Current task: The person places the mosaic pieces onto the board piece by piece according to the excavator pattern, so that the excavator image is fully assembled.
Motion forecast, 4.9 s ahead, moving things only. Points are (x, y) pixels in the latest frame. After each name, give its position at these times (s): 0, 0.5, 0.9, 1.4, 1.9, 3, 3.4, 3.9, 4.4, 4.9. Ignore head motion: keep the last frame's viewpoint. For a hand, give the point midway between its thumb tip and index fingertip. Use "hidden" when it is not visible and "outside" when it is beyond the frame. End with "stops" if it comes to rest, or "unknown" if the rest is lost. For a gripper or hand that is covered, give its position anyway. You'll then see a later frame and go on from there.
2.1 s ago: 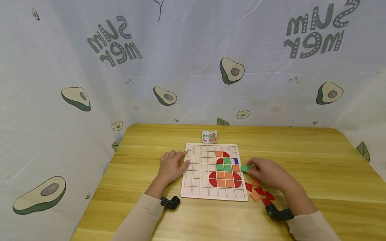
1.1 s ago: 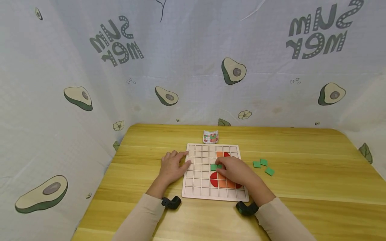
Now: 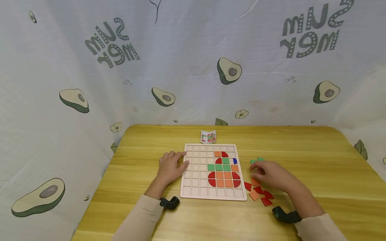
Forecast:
green square tile: (253, 161) (253, 161) (254, 164) (241, 161) (211, 162) stops
red quarter-circle tile: (248, 186) (248, 186) (248, 186) (248, 186) (248, 186) (248, 186) (248, 186) (247, 177) stops
right hand: (258, 176) (264, 178) (264, 168) (250, 165) (221, 164) (226, 167) (250, 180) (256, 183) (256, 179) (253, 180)

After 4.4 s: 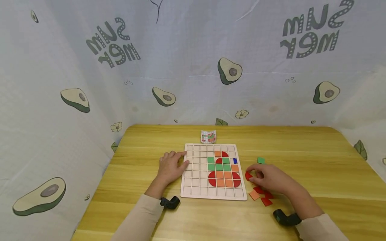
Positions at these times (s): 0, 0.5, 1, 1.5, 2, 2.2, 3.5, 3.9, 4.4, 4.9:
red quarter-circle tile: (249, 176) (246, 177) (248, 178) (248, 179) (241, 169) (226, 163) (211, 155) stops
right hand: (256, 179) (253, 179) (257, 181) (256, 182) (249, 173) (234, 166) (219, 155) (231, 152) (260, 155) (269, 177)

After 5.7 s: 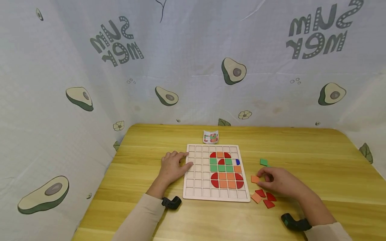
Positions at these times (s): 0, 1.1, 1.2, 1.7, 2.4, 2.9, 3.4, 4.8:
green square tile: (264, 162) (264, 162) (264, 162) (264, 162) (264, 162) (264, 162) (262, 163) (201, 162)
orange square tile: (255, 179) (217, 167) (214, 167) (206, 161) stops
right hand: (265, 184) (227, 170) (224, 170) (216, 162) (238, 161) (270, 164) (271, 166) (209, 164)

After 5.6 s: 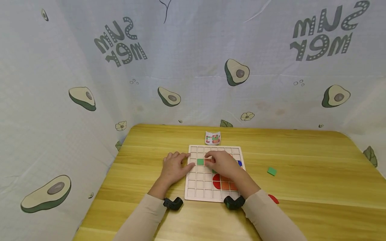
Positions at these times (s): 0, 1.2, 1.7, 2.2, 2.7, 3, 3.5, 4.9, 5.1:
red quarter-circle tile: (274, 199) (274, 199) (272, 199) (269, 193) (269, 190) (267, 190) (260, 180) (194, 162) (193, 162)
right hand: (212, 162) (272, 192) (282, 204) (275, 198) (278, 194) (276, 194) (269, 185) (201, 163) (201, 164)

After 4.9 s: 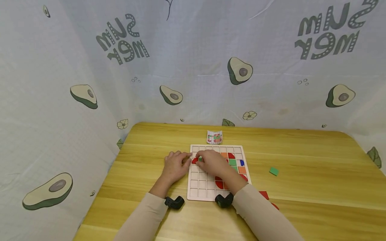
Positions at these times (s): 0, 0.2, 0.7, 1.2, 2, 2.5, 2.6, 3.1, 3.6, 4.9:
green square tile: (274, 171) (274, 171) (274, 171) (274, 171) (274, 171) (266, 184) (266, 186) (266, 186) (264, 182) (200, 172)
orange square tile: (261, 200) (261, 200) (261, 200) (261, 200) (261, 200) (261, 200) (260, 200) (261, 191) stops
right hand: (202, 162) (202, 163) (217, 159) (255, 161) (283, 173) (271, 192) (268, 197) (267, 196) (273, 186) (209, 174)

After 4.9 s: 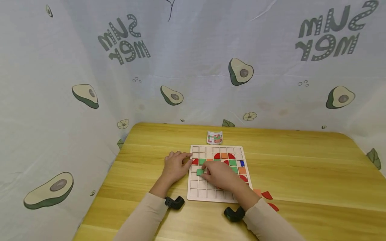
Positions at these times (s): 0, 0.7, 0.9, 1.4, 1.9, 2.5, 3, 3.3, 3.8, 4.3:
orange square tile: (258, 193) (258, 193) (258, 193) (258, 193) (258, 193) (253, 187) (213, 183) (199, 180) (195, 175) (195, 176)
right hand: (209, 175) (208, 169) (219, 170) (254, 181) (266, 199) (261, 193) (221, 188) (208, 183) (203, 178) (203, 178)

